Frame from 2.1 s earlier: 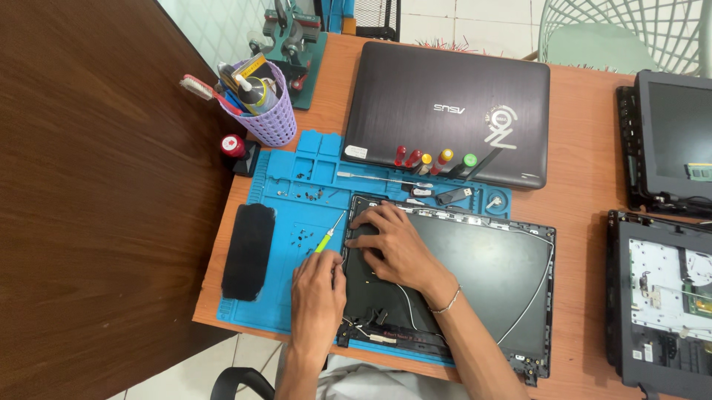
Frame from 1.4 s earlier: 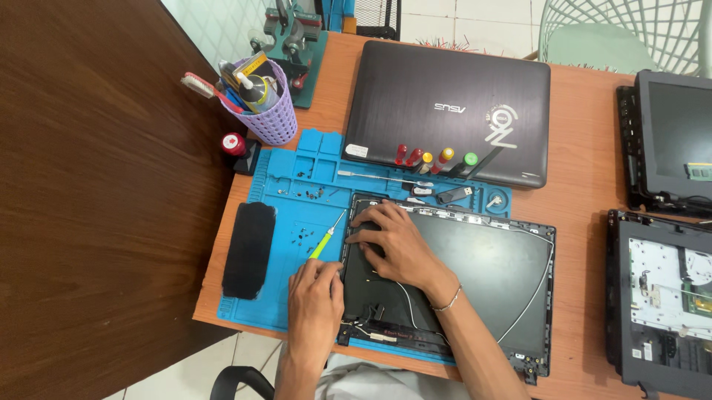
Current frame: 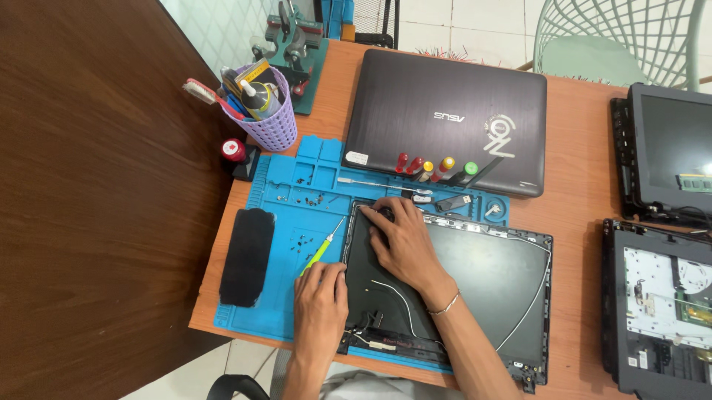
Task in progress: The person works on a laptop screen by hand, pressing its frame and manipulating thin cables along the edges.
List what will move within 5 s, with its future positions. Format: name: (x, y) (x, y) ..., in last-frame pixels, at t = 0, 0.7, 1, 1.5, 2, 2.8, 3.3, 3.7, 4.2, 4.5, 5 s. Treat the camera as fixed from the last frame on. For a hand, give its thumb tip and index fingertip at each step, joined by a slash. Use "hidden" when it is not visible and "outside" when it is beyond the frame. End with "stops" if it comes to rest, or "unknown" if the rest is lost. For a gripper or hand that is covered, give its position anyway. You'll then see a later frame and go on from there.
left hand: (342, 275)/(342, 267) (340, 274)/(337, 275) (341, 276)/(338, 277) (341, 274)/(337, 275) (341, 275)/(338, 275) (340, 278)/(337, 276) (340, 279)/(337, 276) (339, 281)/(337, 278) (336, 286)/(334, 278) stops
right hand: (373, 233)/(364, 207) (370, 219)/(365, 205) (360, 208)/(365, 204) (360, 206)/(363, 202) (373, 217)/(357, 203) (375, 217)/(362, 205) (374, 214)/(374, 203) (375, 213)/(374, 208) (362, 238)/(363, 226) (350, 256)/(352, 237) (350, 266)/(352, 238)

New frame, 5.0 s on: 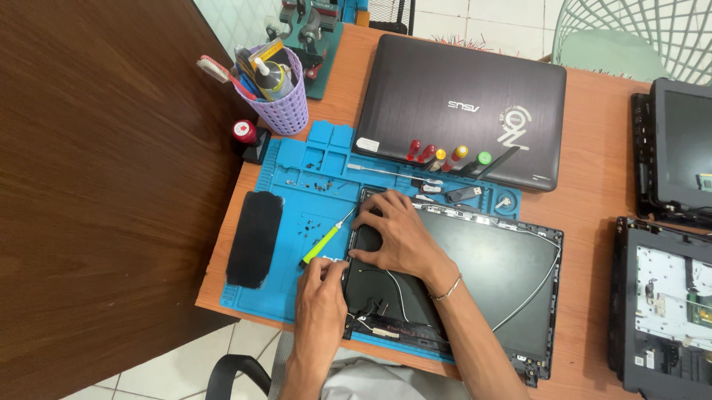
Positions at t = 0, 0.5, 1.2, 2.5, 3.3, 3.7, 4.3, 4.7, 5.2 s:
left hand: (339, 278)/(342, 262) (337, 287)/(338, 276) (337, 288)/(339, 281) (336, 304)/(339, 291) (335, 308)/(331, 299) (335, 311)/(333, 301) (335, 328)/(337, 304) (331, 323)/(330, 309) (324, 323)/(331, 308)
right hand: (356, 256)/(359, 228) (355, 259)/(358, 228) (351, 272)/(355, 227) (349, 282)/(346, 228) (346, 288)/(342, 221) (345, 286)/(341, 219) (344, 287)/(341, 219) (344, 287)/(340, 220) (359, 299)/(353, 276)

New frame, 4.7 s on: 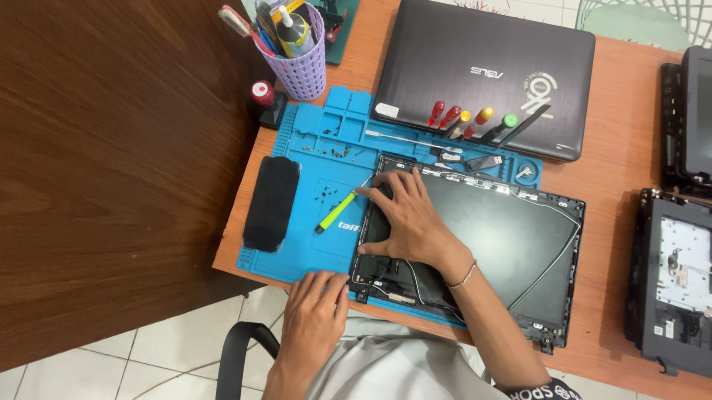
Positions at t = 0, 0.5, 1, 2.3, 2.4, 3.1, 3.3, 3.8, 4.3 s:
left hand: (345, 291)/(345, 278) (338, 290)/(345, 276) (340, 295)/(356, 279) (341, 304)/(357, 282) (342, 302)/(354, 282) (340, 300)/(356, 280) (340, 301)/(358, 281) stops
right hand: (360, 256)/(358, 188) (375, 266)/(371, 244) (378, 306)/(377, 295) (373, 288)/(382, 282) (373, 287)/(381, 280) (391, 296)/(394, 285) (388, 297)/(388, 283) (388, 301)/(382, 297) (389, 299)/(378, 291)

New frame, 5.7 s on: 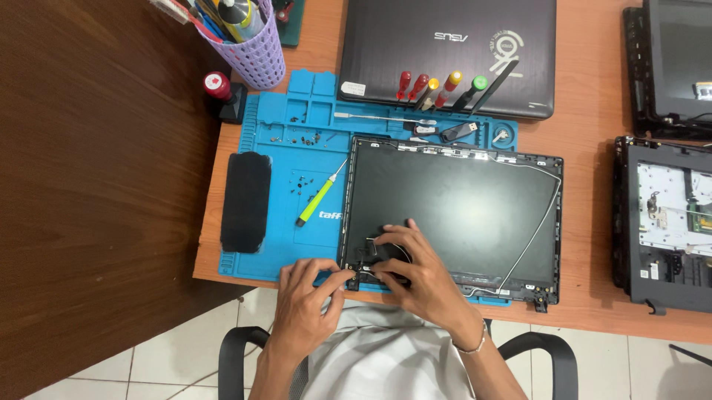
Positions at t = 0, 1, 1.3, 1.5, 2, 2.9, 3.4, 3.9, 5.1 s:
left hand: (340, 290)/(350, 274) (357, 276)/(354, 268) (359, 275)/(355, 266) (360, 275)/(357, 267) (357, 278)/(358, 271) (349, 281)/(356, 278) (352, 281)/(355, 277) (335, 277)/(346, 273) (344, 286)/(351, 279)
right hand: (379, 278)/(376, 273) (382, 292)/(376, 283) (381, 294)/(374, 281) (381, 293)/(376, 279) (384, 294)/(378, 287) (387, 294)/(369, 281) (382, 289)/(379, 279) (378, 286)/(366, 258) (371, 310)/(370, 301)

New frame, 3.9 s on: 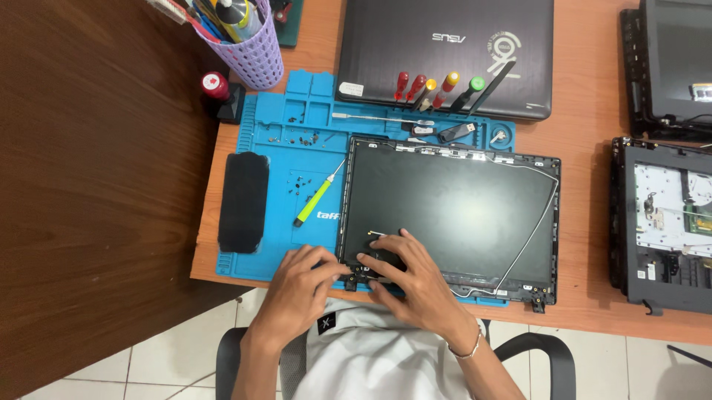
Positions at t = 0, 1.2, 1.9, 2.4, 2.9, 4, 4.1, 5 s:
black laptop screen panel with thin cables: (451, 218) (451, 218) (451, 218) (451, 218) (451, 218) (451, 218) (451, 218) (451, 236)
left hand: (331, 276)/(343, 272) (340, 285)/(348, 278) (354, 292)/(350, 279) (356, 292)/(349, 279) (357, 293)/(350, 280) (336, 263)/(337, 253) (338, 258)/(337, 243) (353, 221)/(340, 203)
right hand: (374, 285)/(362, 257) (367, 309)/(366, 300) (373, 304)/(378, 300) (377, 315)/(376, 294) (378, 314)/(387, 300) (398, 282)/(396, 265) (402, 279)/(401, 264) (538, 246)/(569, 220)

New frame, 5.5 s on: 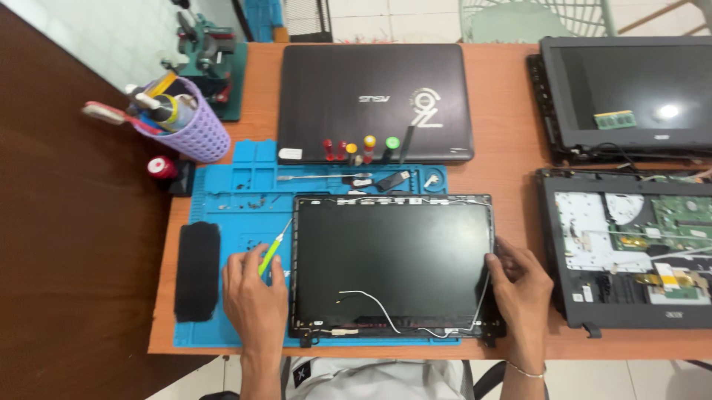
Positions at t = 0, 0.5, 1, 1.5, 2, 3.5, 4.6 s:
lime green screwdriver: (271, 251) (271, 247) (289, 246) (388, 179) (433, 159) (427, 162) (435, 151)
left hand: (276, 259)/(265, 247) (270, 257)/(263, 258) (284, 250)/(276, 246) (415, 178)/(405, 169) (455, 154)/(449, 142) (452, 152)/(444, 141) (289, 265)/(286, 257)
right hand: (489, 255)/(500, 237) (472, 253)/(492, 231) (441, 238)/(456, 211) (440, 222)/(452, 194) (430, 217)/(440, 187) (428, 214)/(437, 187) (467, 239)/(497, 208)

